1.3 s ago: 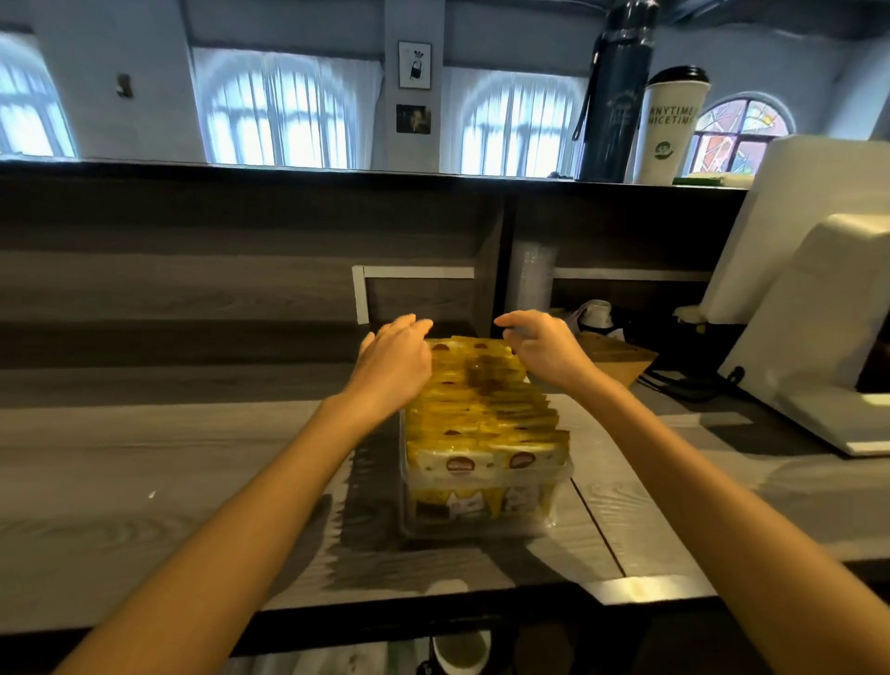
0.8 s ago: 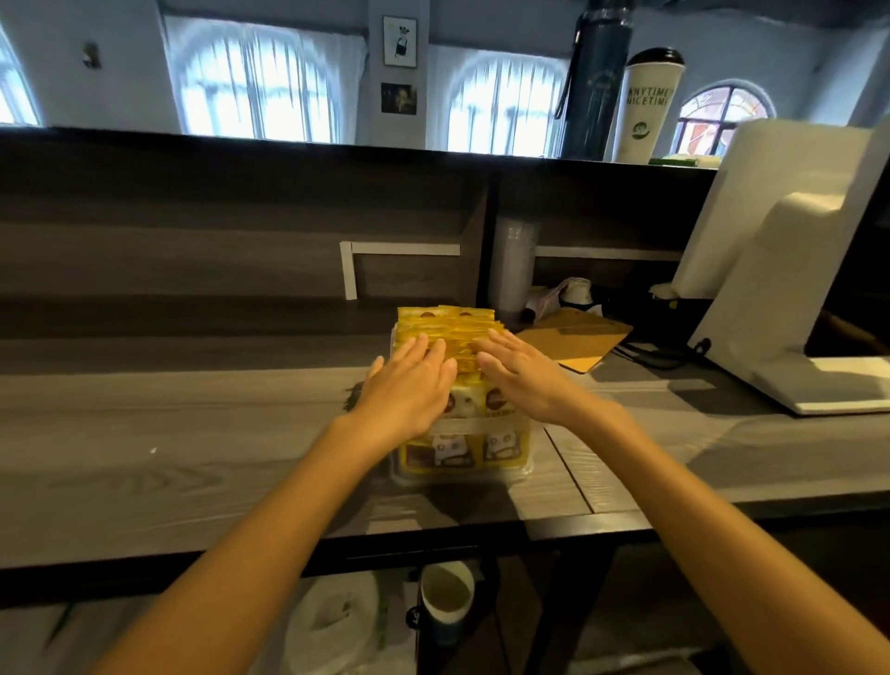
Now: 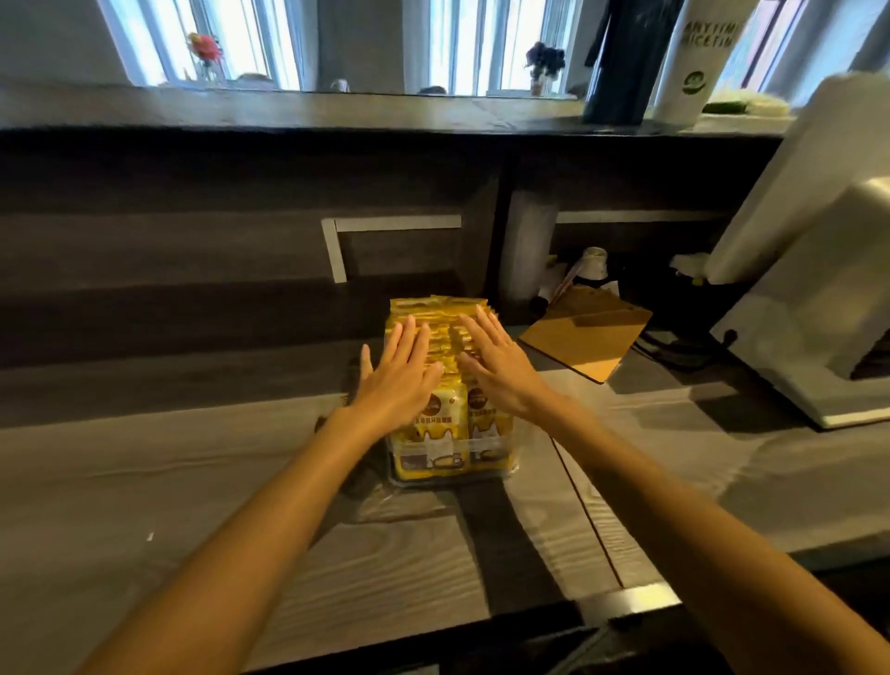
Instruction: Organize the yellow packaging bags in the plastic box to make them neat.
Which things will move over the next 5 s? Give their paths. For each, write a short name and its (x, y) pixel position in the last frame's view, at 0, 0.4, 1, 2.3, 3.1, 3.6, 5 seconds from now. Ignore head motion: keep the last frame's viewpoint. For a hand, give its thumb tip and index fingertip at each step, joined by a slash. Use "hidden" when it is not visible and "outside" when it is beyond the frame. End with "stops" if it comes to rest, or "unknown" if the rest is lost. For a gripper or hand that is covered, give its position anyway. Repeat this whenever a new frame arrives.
bunch of yellow packets: (448, 379) (447, 354) (446, 364) (449, 368) (450, 366) (450, 371) (450, 376)
left hand: (441, 360)/(427, 320) (454, 415)/(444, 377) (444, 424)/(447, 396) (439, 379)/(440, 369) (427, 345)/(429, 326) (430, 357)/(439, 342) (424, 336)/(425, 324)
right hand: (458, 350)/(460, 313) (488, 405)/(473, 362) (493, 417)/(468, 388) (481, 380)/(473, 355) (471, 334)/(465, 318) (472, 353)/(460, 343) (465, 330)/(461, 333)

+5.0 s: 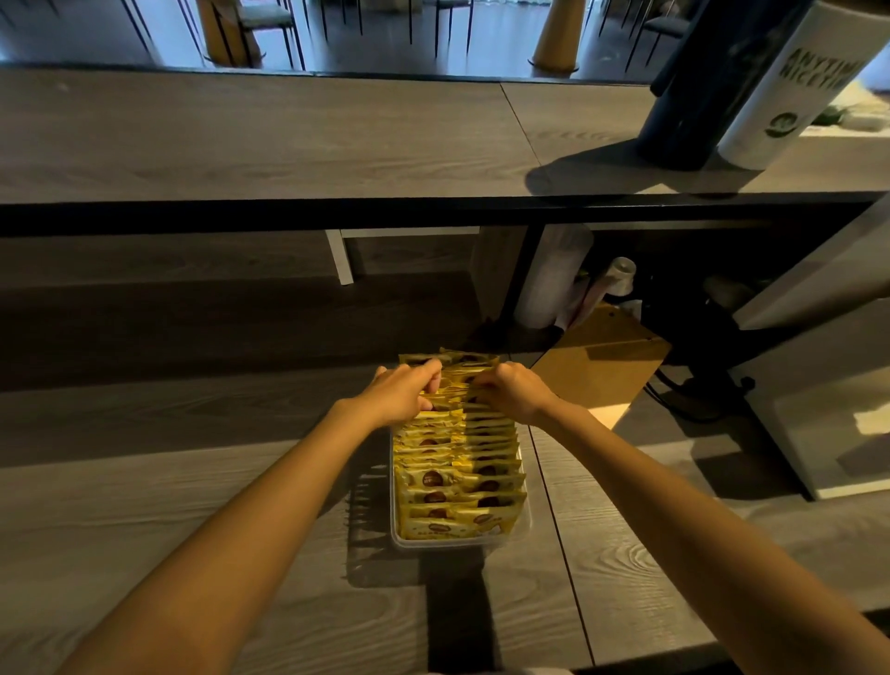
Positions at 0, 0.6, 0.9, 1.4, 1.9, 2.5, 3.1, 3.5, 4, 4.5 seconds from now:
clear plastic box: (458, 462) (458, 462) (458, 462) (458, 462) (458, 462) (458, 462) (458, 462) (458, 462) (453, 449) (438, 383)
bunch of yellow packets: (456, 444) (457, 444) (458, 443) (457, 444) (457, 441) (456, 440) (455, 440) (457, 450) (454, 428) (437, 358)
left hand: (432, 403)/(433, 393) (418, 361)/(424, 347) (423, 370)/(422, 356) (415, 366)/(430, 356) (432, 365)/(437, 346) (441, 434)/(435, 388) (449, 461)/(448, 414) (476, 536)/(461, 446) (455, 520)/(447, 432) (441, 440)/(433, 369)
right hand: (474, 391)/(470, 384) (490, 358)/(488, 342) (487, 375)/(482, 369) (477, 365)/(470, 370) (482, 355)/(474, 330) (490, 417)/(492, 377) (484, 456)/(485, 406) (501, 535)/(495, 452) (503, 518)/(491, 440) (478, 429)/(472, 372)

